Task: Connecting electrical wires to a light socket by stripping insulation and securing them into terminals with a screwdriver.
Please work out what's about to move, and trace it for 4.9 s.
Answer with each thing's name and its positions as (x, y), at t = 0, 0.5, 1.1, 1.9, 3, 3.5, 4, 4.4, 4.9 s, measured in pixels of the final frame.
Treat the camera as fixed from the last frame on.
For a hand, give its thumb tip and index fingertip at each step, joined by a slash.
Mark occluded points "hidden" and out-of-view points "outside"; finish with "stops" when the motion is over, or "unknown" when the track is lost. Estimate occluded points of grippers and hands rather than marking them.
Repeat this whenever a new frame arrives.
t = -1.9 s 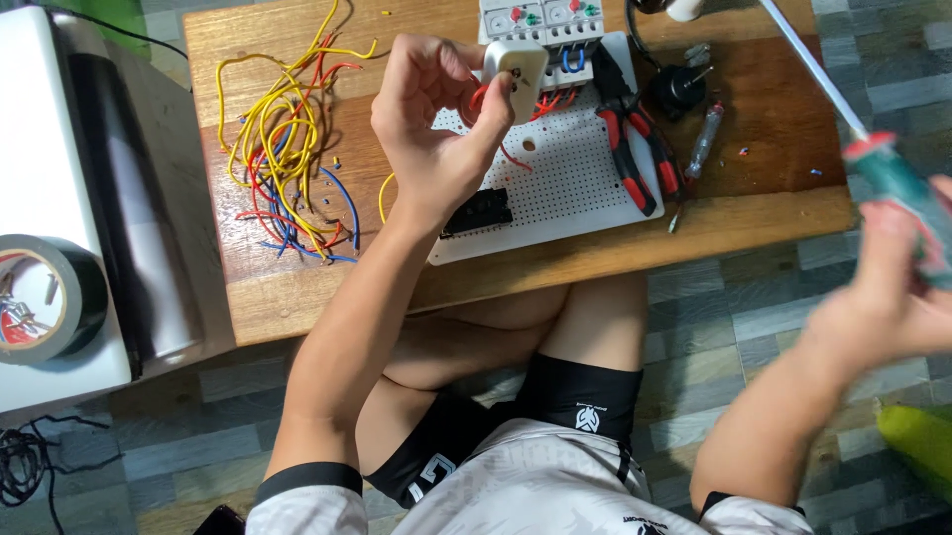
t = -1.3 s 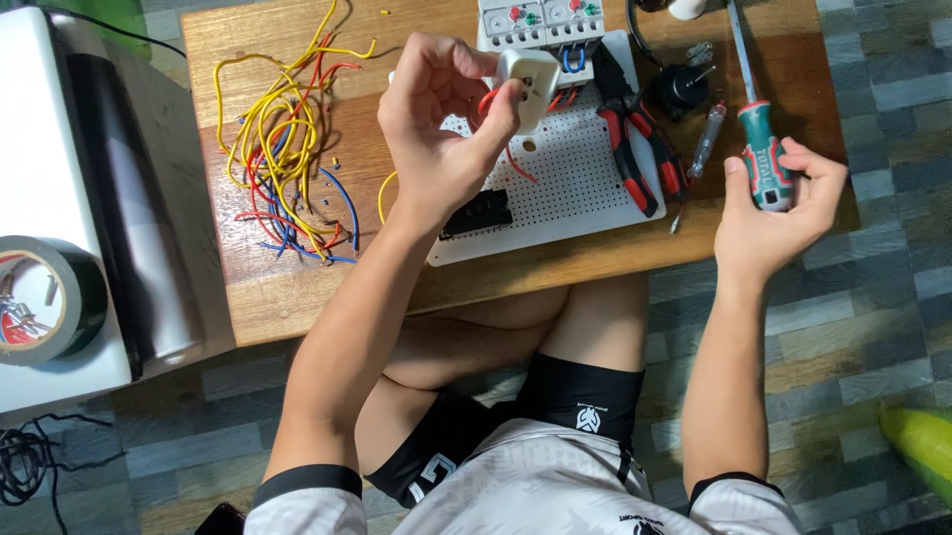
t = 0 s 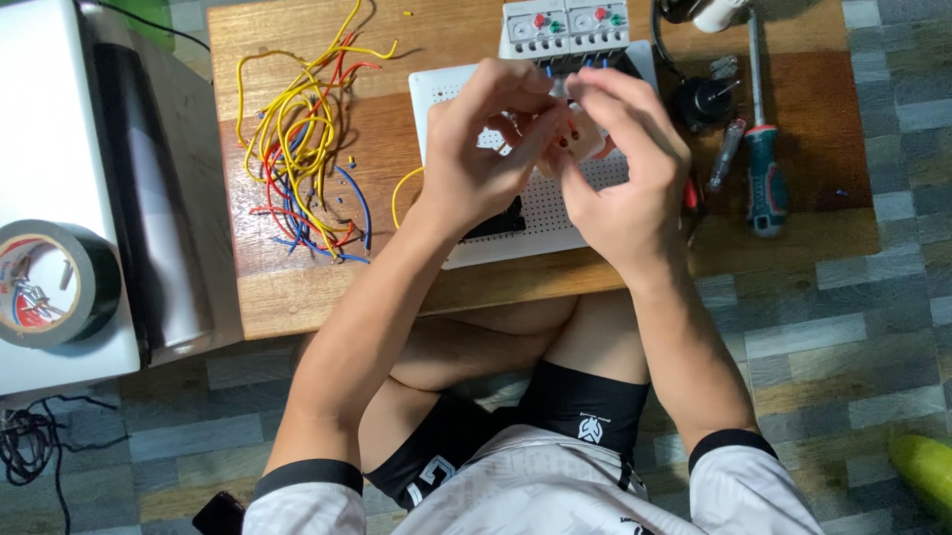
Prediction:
white switch box with red wires: (577, 131) (575, 128) (584, 67) (549, 81) (555, 108) (541, 116) (552, 166) (552, 181) (550, 182)
left hand: (556, 121)/(542, 89) (555, 112)/(529, 74) (556, 127)/(555, 96) (537, 134)/(537, 54) (551, 140)/(540, 67) (537, 155)/(556, 79) (550, 191)/(565, 153) (547, 199)/(568, 175) (542, 199)/(561, 177)
right hand: (552, 140)/(572, 83) (583, 114)/(598, 97) (611, 50)/(627, 31) (547, 103)/(557, 91) (593, 73)/(604, 55) (581, 110)/(584, 81) (595, 151)/(585, 138) (592, 152)/(575, 138) (599, 157)/(575, 134)

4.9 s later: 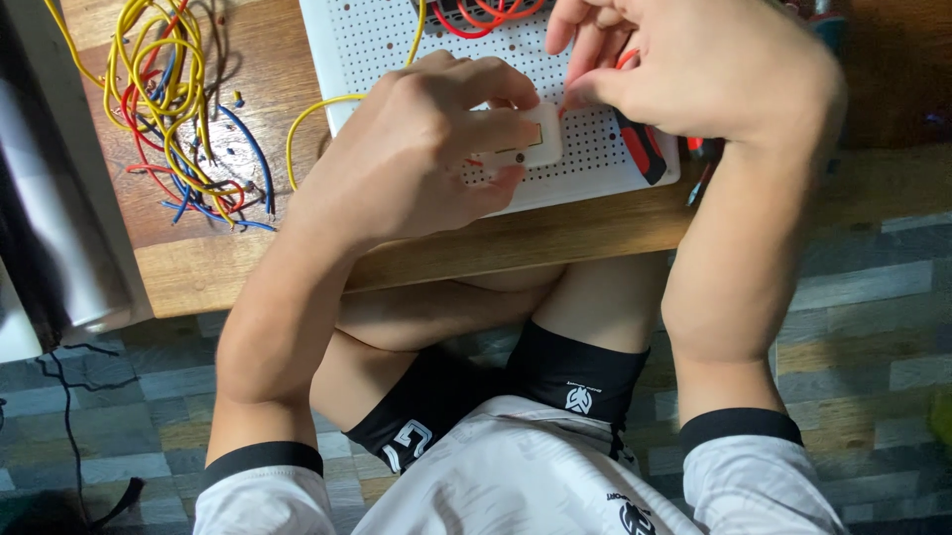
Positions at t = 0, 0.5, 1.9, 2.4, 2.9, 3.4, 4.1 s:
white switch box with red wires: (519, 135) (521, 146) (527, 142) (521, 146) (528, 145) (535, 144) (539, 152)
left hand: (502, 166)/(526, 136) (504, 169)/(504, 158) (503, 171)/(493, 177) (500, 167)/(496, 182) (502, 169)/(497, 176) (514, 171)/(509, 174) (518, 175)/(504, 182)
right hand: (595, 88)/(560, 53) (584, 103)/(557, 57) (578, 93)/(547, 44) (577, 98)/(549, 48) (583, 120)/(546, 71) (590, 115)/(562, 80) (592, 123)/(564, 88)

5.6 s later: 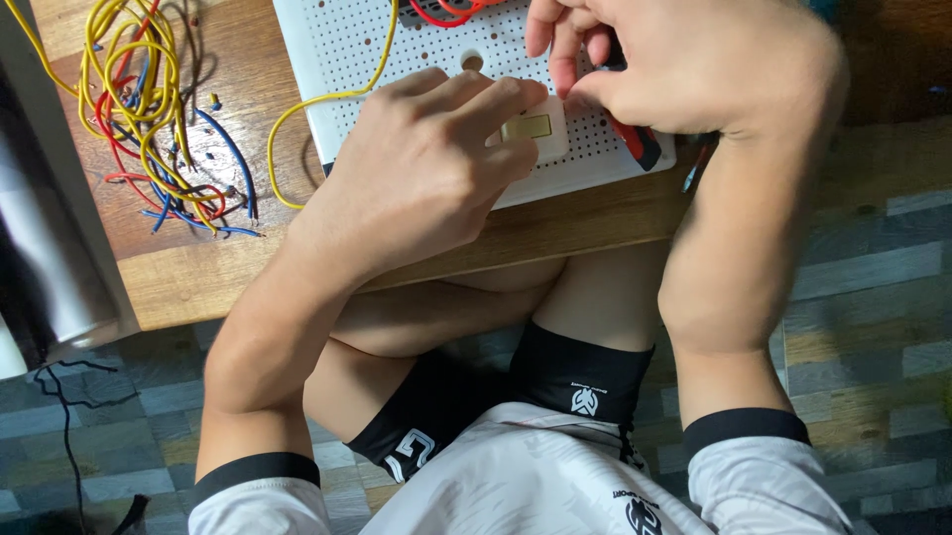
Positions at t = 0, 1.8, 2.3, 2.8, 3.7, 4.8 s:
green and red screwdriver: (823, 7) (845, 121) (817, 122) (751, 157) (767, 70) (730, 91)
white switch box with red wires: (531, 129) (538, 137) (543, 132) (541, 115) (551, 107) (552, 105)
left hand: (509, 159)/(505, 148) (521, 168)/(514, 137) (526, 164)/(516, 136) (524, 153)/(522, 121) (531, 139)/(523, 116) (535, 137)/(528, 109)
right hand: (580, 90)/(543, 61) outside outside unknown

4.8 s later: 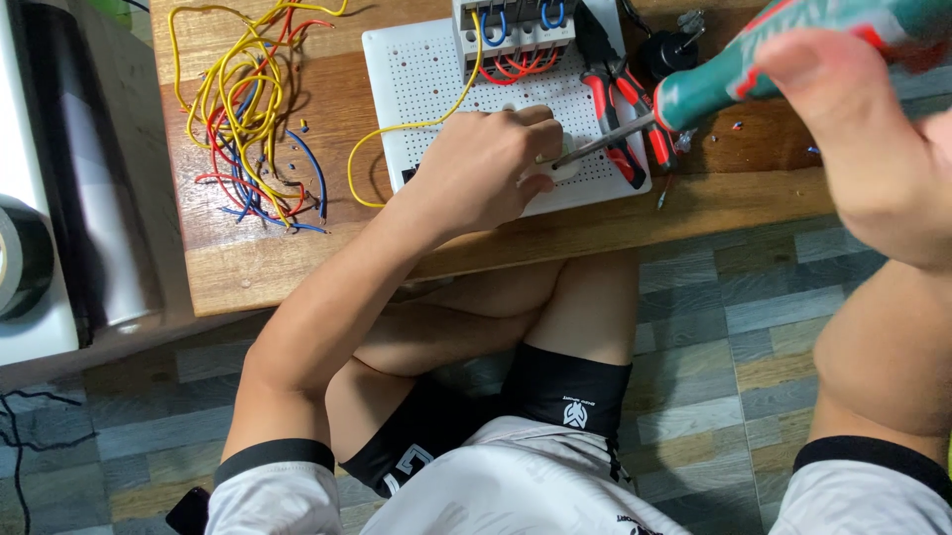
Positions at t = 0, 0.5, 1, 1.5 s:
green and red screwdriver: (668, 107) (659, 104) (671, 102) (652, 94)
right hand: (778, 60)/(770, 69) (712, 29)/(715, 43) (753, 56)/(732, 72) (768, 56)/(758, 43)

